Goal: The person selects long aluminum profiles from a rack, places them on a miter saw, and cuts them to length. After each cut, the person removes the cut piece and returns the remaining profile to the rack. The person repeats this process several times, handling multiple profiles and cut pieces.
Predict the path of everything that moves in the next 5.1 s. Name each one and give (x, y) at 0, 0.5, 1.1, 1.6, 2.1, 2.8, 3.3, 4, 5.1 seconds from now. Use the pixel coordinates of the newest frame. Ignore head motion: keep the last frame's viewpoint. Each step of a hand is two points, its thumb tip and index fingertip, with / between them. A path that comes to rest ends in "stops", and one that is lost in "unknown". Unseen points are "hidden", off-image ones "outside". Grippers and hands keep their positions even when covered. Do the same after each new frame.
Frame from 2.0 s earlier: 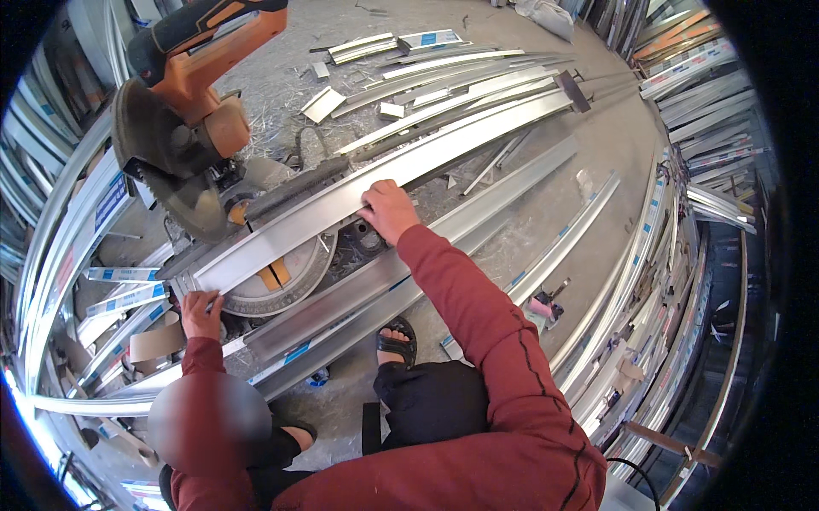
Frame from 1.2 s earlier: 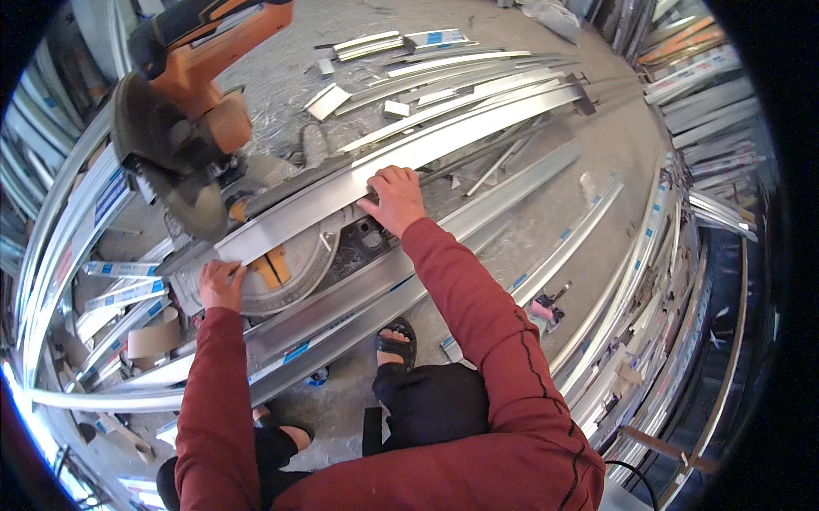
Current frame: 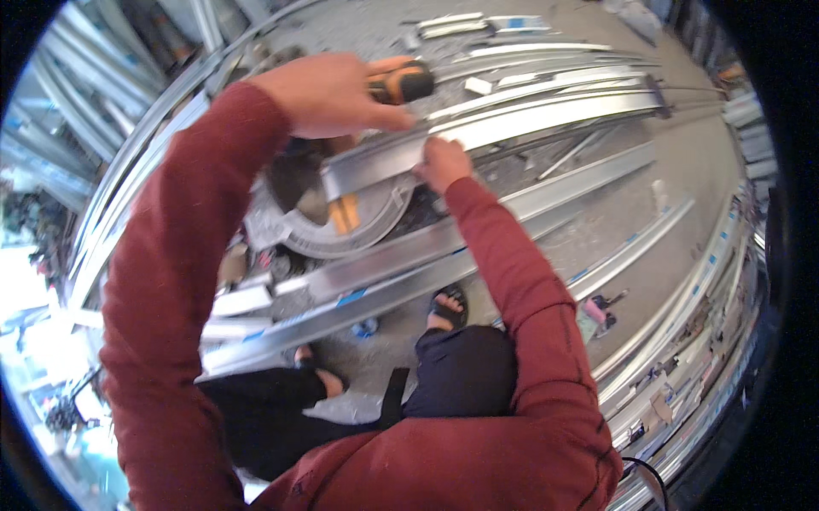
silver aluminum profile: (493, 128) (496, 128) (505, 126) (518, 120) (519, 116) (528, 119) (527, 119) (514, 118) (485, 130)
orange miter saw: (314, 134) (304, 126) (313, 125) (316, 131) (323, 133) (327, 131) (331, 136) (334, 147) (280, 66)
left hand: (400, 126)/(379, 93) (419, 184)/(396, 140) (426, 206)/(381, 187) (433, 216)/(392, 195) (433, 213)/(394, 196) (436, 219)/(402, 198) (434, 226)/(404, 204) (433, 234)/(411, 212) (297, 237)/(296, 230)
right hand: (421, 168)/(433, 158) (420, 164)/(429, 155) (430, 162)/(429, 154) (430, 155)/(428, 153) (429, 155)/(427, 152) (432, 153)/(429, 153) (432, 154)/(429, 153) (429, 158)/(430, 155) (457, 143)/(461, 161)

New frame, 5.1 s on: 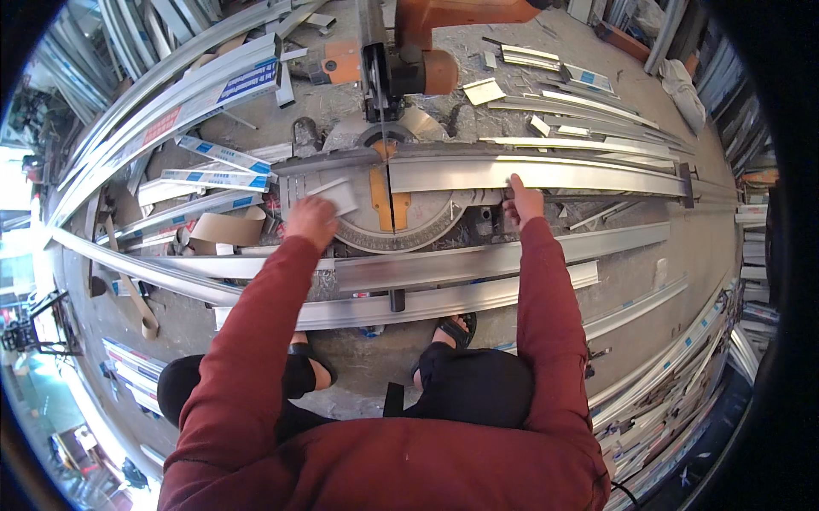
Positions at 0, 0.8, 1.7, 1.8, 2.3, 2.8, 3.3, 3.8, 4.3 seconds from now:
silver aluminum profile: (544, 175) (563, 270) (591, 346) (591, 342) (618, 330) stops
silver aluminum profile: (493, 259) (493, 259) (493, 259) (493, 259) (521, 247) (536, 205) (532, 173) (511, 175) (512, 173)
left hand: (333, 219)/(333, 212) (276, 267)/(273, 258) (292, 265)/(288, 257) (300, 256)/(294, 246) (328, 273)/(316, 253) (320, 250)/(306, 231) (326, 212)/(316, 202) (342, 208)/(331, 199) (216, 137)/(213, 127)
right hand: (513, 176)/(510, 193) (551, 289)/(535, 277) (577, 356)/(577, 363) (576, 347)/(581, 354) (528, 255)/(521, 258) (533, 217)/(526, 220) (540, 182)/(535, 184) (500, 193)/(511, 184) (499, 191)/(513, 184)

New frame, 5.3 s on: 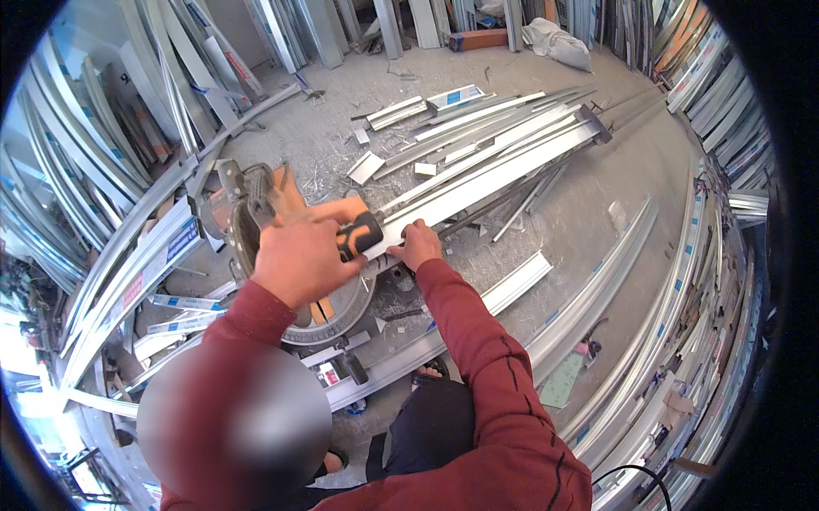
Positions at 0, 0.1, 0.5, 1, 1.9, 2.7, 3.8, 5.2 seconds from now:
orange miter saw: (269, 217) (276, 218) (279, 227) (283, 236) (286, 239) (296, 240) (299, 254) (256, 192)
silver aluminum profile: (467, 194) (472, 191) (477, 189) (478, 190) (480, 187) (475, 190) (468, 190) (462, 222)
short aluminum offcut: hidden hidden hidden hidden hidden hidden (258, 305) (183, 307)
left hand: (360, 259)/(340, 233) (363, 271)/(337, 251) (375, 286)/(342, 274) (379, 292)/(351, 282) (383, 295)/(355, 286) (384, 304)/(360, 290) (382, 318)/(366, 295) (195, 327)/(180, 321)
right hand: (393, 251)/(407, 239) (394, 250)/(406, 238) (396, 249)/(406, 237) (396, 248)/(407, 237) (394, 249)/(410, 236) (395, 248)/(409, 235) (389, 250)/(403, 235) (419, 241)/(423, 260)

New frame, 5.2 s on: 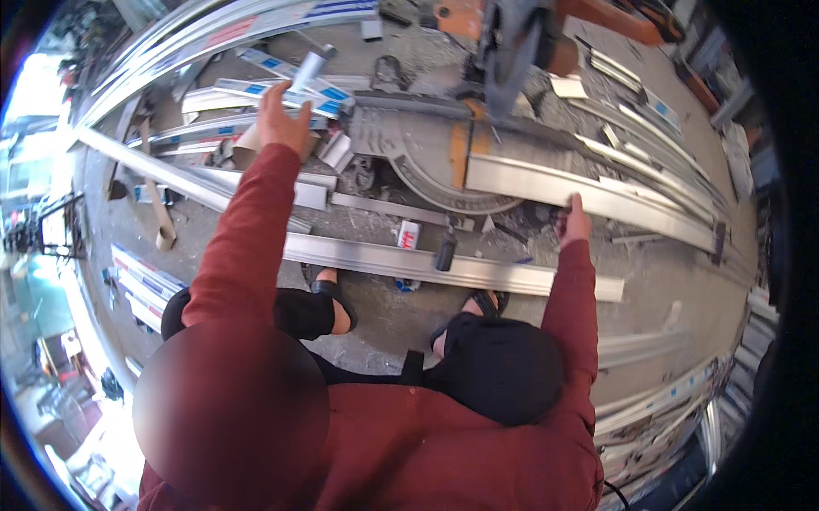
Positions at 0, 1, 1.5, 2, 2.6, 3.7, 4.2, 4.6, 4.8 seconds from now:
silver aluminum profile: (595, 201) (573, 306) (591, 344) (603, 324) stops
grooved silver aluminum profile: (461, 271) (461, 271) (461, 271) (429, 261) (526, 304) (599, 336) hidden hidden hidden
long aluminum profile with blue labels: (179, 179) (179, 179) (179, 179) (179, 179) (179, 179) (179, 179) (171, 179) (133, 165) (85, 159)
left hand: (307, 100)/(291, 84) (491, 321)/(518, 285) (406, 307)/(415, 293) (362, 269)/(372, 238) (350, 299)/(369, 264) (414, 255)/(412, 248) (293, 216)/(276, 238) (293, 214)/(272, 241) (302, 232)/(284, 261)
right hand: (578, 192)/(566, 208) (538, 311)/(534, 306) (566, 354)/(558, 358) (536, 279)/(530, 282) (583, 328)/(574, 322) (587, 323)/(579, 327) (572, 299)/(570, 305) (575, 337)/(577, 339) (575, 376)/(572, 372)

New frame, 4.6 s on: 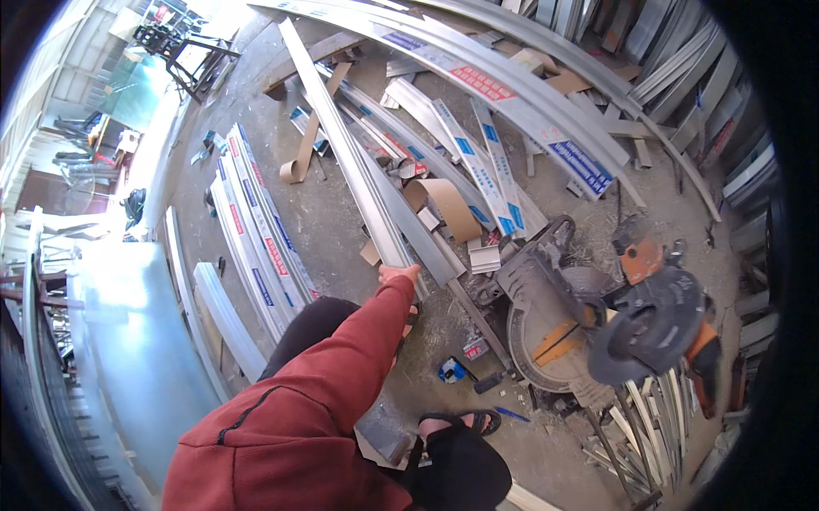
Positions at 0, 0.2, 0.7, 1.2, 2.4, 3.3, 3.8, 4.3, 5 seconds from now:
long aluminum profile with blue labels: (343, 153) (326, 143) (43, 87) hidden hidden hidden hidden hidden hidden
left hand: (417, 269)/(384, 269) (421, 303)/(388, 302) (388, 449)/(410, 447) (230, 106)/(279, 119) unknown
right hand: (505, 485)/(504, 486) (484, 508)/(485, 504) (399, 505)/(431, 499) unknown

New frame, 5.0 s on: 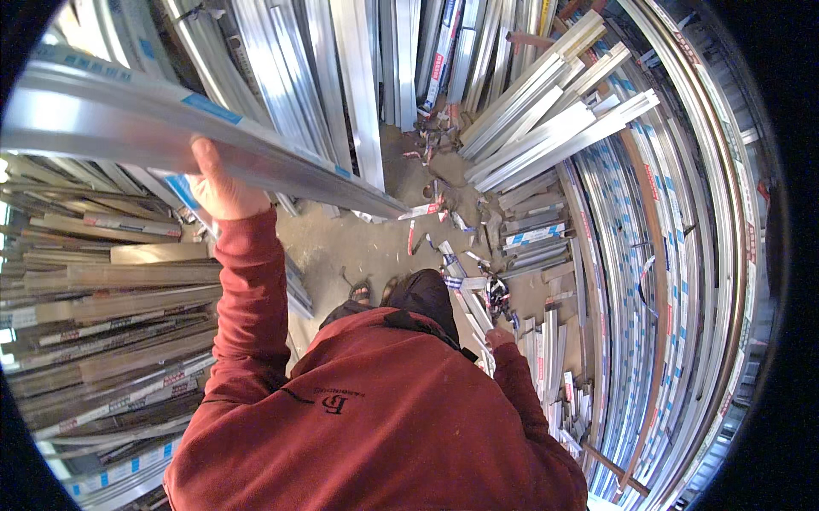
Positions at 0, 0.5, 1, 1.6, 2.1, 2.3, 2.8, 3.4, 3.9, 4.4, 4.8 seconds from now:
long aluminum profile with blue labels: (211, 141) outside outside outside outside outside outside outside outside (477, 10) (477, 10)
left hand: (202, 147)/(205, 121) outside outside outside outside outside outside outside (493, 7)/outside (412, 104)/(408, 106) (447, 123)/(442, 126)
right hand: (483, 335)/(485, 336) (520, 241)/(522, 244) (522, 209)/(524, 209) (503, 194)/(500, 199) (478, 200)/(476, 205) (481, 188)/(487, 188) (491, 180)/(486, 186) (495, 171)/(491, 179) (505, 160)/(503, 164) (485, 200)/(480, 202) (438, 266)/(431, 268)

